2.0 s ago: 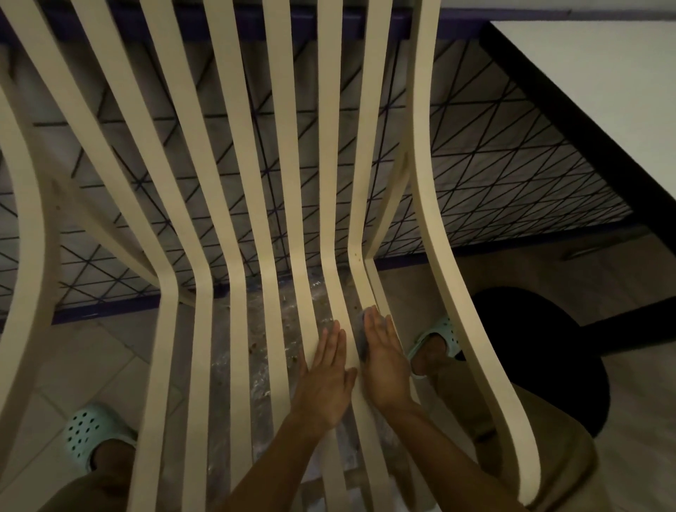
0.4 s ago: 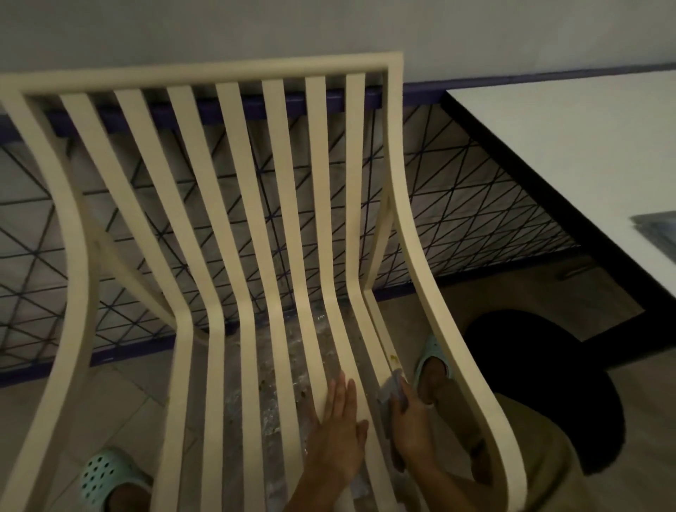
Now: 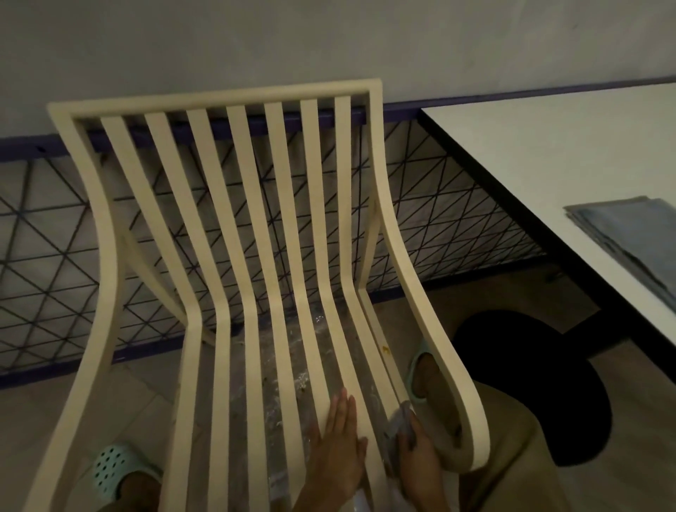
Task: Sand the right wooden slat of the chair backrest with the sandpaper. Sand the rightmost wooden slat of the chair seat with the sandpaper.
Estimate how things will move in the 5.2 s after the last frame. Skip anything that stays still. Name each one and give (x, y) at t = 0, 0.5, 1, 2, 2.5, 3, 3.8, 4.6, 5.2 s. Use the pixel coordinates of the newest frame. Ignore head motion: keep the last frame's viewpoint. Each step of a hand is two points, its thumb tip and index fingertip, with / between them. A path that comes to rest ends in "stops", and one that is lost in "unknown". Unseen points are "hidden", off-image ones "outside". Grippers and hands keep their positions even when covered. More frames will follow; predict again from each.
small gray sandpaper piece: (395, 431) (381, 378) (353, 308) (339, 182) (341, 150) (342, 204) (338, 145) (355, 231) (309, 344)
left hand: (367, 436)/(353, 395) (353, 401)/(346, 366) (350, 370)/(346, 341) (289, 166)/(299, 118) (291, 125)/(294, 74) (294, 109)/(291, 56) (300, 127)/(294, 78) (298, 193)/(300, 159) (294, 332)/(297, 329)
right hand: (414, 416)/(400, 406) (380, 361)/(380, 358) (358, 303)/(356, 301) (342, 177)/(342, 163) (345, 141)/(344, 135) (346, 198)/(343, 192) (343, 136)/(341, 134) (366, 224)/(363, 218) (292, 332)/(294, 320)

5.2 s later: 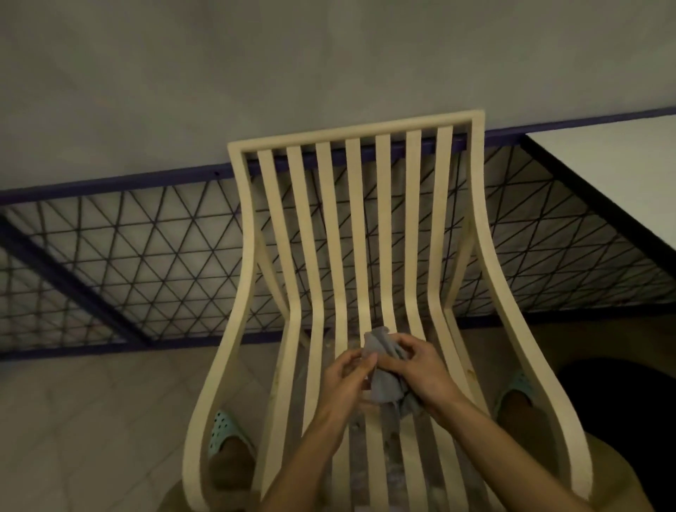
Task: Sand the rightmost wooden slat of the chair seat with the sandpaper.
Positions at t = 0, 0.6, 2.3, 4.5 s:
small gray sandpaper piece: (388, 369) (367, 489) outside (263, 354)
left hand: (374, 356)/(376, 354) (344, 468)/(345, 474) (342, 507)/(354, 493) (265, 352)/(259, 353)
right hand: (373, 356)/(374, 345) (362, 463)/(357, 445) (335, 477)/(316, 464) (267, 367)/(279, 342)

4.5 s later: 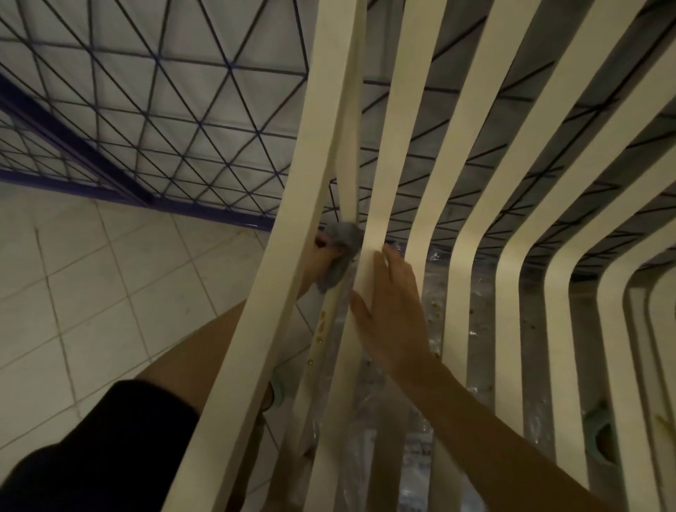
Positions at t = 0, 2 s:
left hand: (344, 249)/(332, 245) (348, 241)/(353, 247)
right hand: (355, 289)/(381, 251) (348, 278)/(372, 240)

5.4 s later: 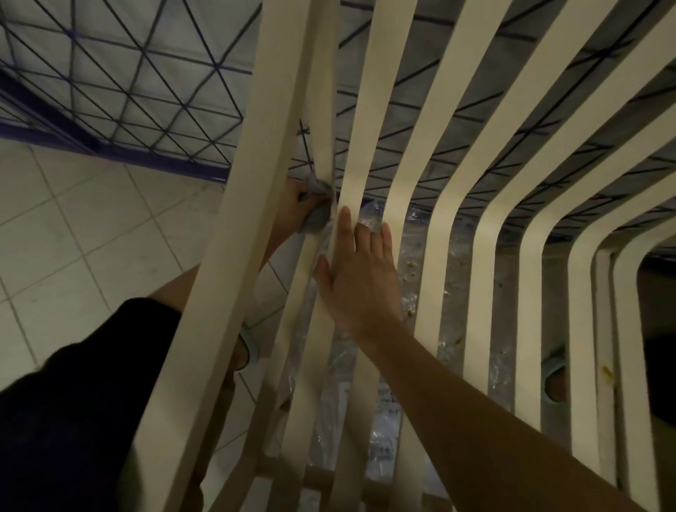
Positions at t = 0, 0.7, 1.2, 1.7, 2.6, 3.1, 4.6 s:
small gray sandpaper piece: (316, 205) (318, 282) (276, 401) (160, 384) outside outside outside
left hand: (326, 192)/(315, 207) (328, 280)/(316, 289) (294, 408)/(290, 399) (180, 405)/(183, 404) unknown
right hand: (323, 253)/(350, 207) (338, 250)/(366, 210) (325, 266)/(348, 224) (363, 434)/(356, 401) outside outside outside

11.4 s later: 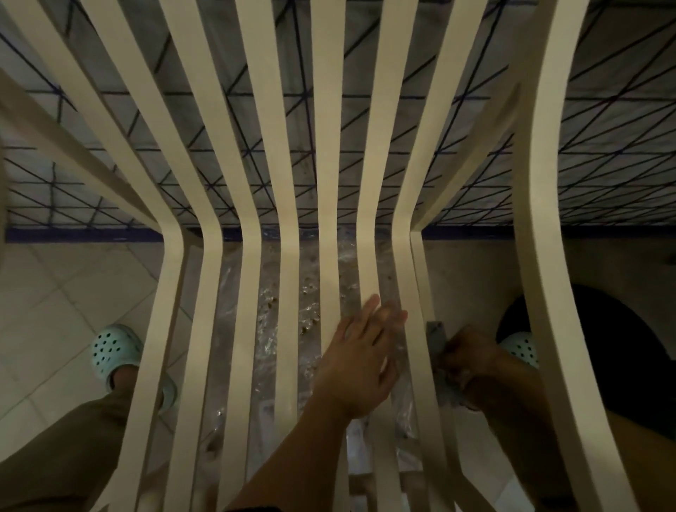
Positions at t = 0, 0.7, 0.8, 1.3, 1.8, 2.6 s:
small gray sandpaper piece: (438, 354) (411, 252) (410, 254) (417, 249) (416, 239) (414, 269)
left hand: (400, 354)/(403, 305) (388, 344)/(390, 298) (387, 345)/(389, 298) (396, 342)/(398, 295) (393, 344)/(395, 296) (389, 343)/(391, 296)
right hand: (444, 364)/(446, 369) (413, 242)/(415, 253) (415, 245)/(418, 254) (422, 240)/(422, 242) (419, 231)/(414, 230) (404, 266)/(403, 271)

